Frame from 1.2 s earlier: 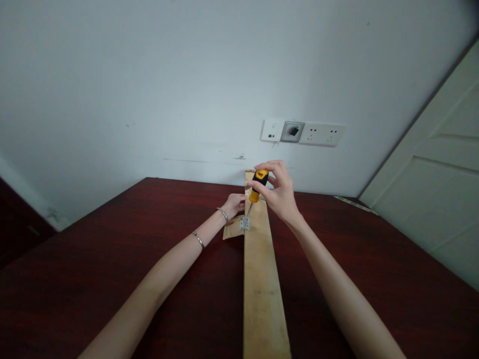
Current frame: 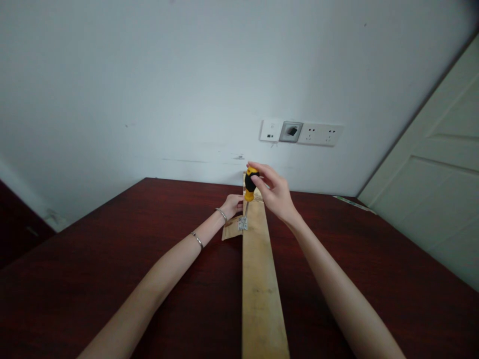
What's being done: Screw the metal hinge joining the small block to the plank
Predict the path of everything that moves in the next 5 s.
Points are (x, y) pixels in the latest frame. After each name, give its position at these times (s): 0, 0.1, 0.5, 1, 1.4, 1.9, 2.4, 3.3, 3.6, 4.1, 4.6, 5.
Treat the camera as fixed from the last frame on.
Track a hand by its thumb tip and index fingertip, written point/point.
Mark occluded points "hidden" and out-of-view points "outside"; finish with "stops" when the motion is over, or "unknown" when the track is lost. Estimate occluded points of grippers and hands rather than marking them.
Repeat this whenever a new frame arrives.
right hand: (254, 178)/(248, 165) (251, 180)/(249, 168) (250, 183)/(245, 165) (254, 184)/(247, 167) (251, 185)/(247, 168) (252, 187)/(248, 167) (250, 189)/(247, 170) (250, 186)/(254, 169) (251, 184)/(254, 166) (262, 180)/(267, 155) (265, 183)/(269, 160) (261, 185)/(265, 162)

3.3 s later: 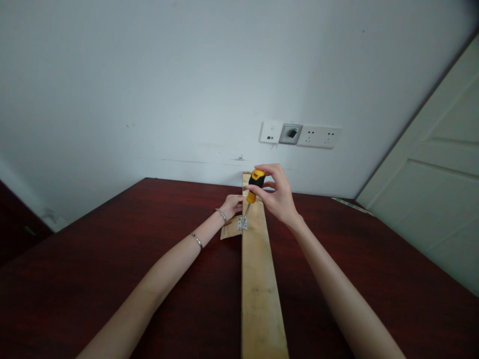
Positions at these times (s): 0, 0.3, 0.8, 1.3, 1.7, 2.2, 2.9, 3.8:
right hand: (249, 186)/(254, 170) (251, 185)/(254, 167) (262, 181)/(266, 156) (265, 184)/(269, 161) (261, 186)/(265, 163) (259, 186)/(262, 165) (261, 185)/(264, 163) (263, 184)/(265, 162)

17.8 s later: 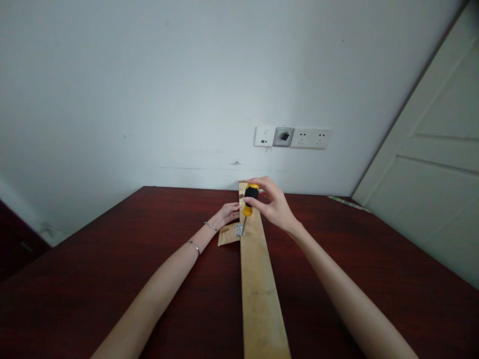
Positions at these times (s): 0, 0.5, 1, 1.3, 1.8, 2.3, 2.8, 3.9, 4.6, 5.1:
yellow and black screwdriver: (249, 206) (248, 205) (250, 204) (253, 201) (256, 198) (269, 196) (274, 220) (274, 225) stops
right hand: (247, 200)/(246, 183) (247, 198)/(247, 181) (247, 198)/(251, 181) (250, 194)/(255, 178) (255, 190)/(263, 174) (269, 176)/(276, 163) (266, 204)/(269, 201) (265, 211)/(268, 209) (249, 226)/(246, 223) (243, 230)/(240, 230)

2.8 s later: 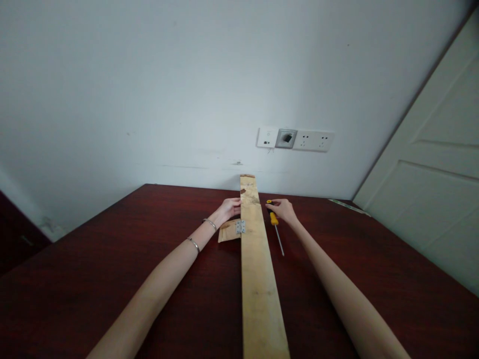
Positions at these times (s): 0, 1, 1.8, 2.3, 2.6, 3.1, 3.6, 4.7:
left hand: (244, 202)/(246, 200) (243, 201)/(246, 199) (244, 202)/(248, 199) (245, 200)/(247, 198) (245, 201)/(249, 198) (244, 199)/(246, 196) (243, 199)/(245, 196) (219, 239)/(226, 220)
right hand: (267, 205)/(270, 202) (265, 212)/(269, 210) (250, 226)/(247, 224) (243, 230)/(241, 230) (247, 231)/(243, 230) (264, 228)/(265, 225) (259, 246)/(259, 250) (263, 238)/(258, 241)

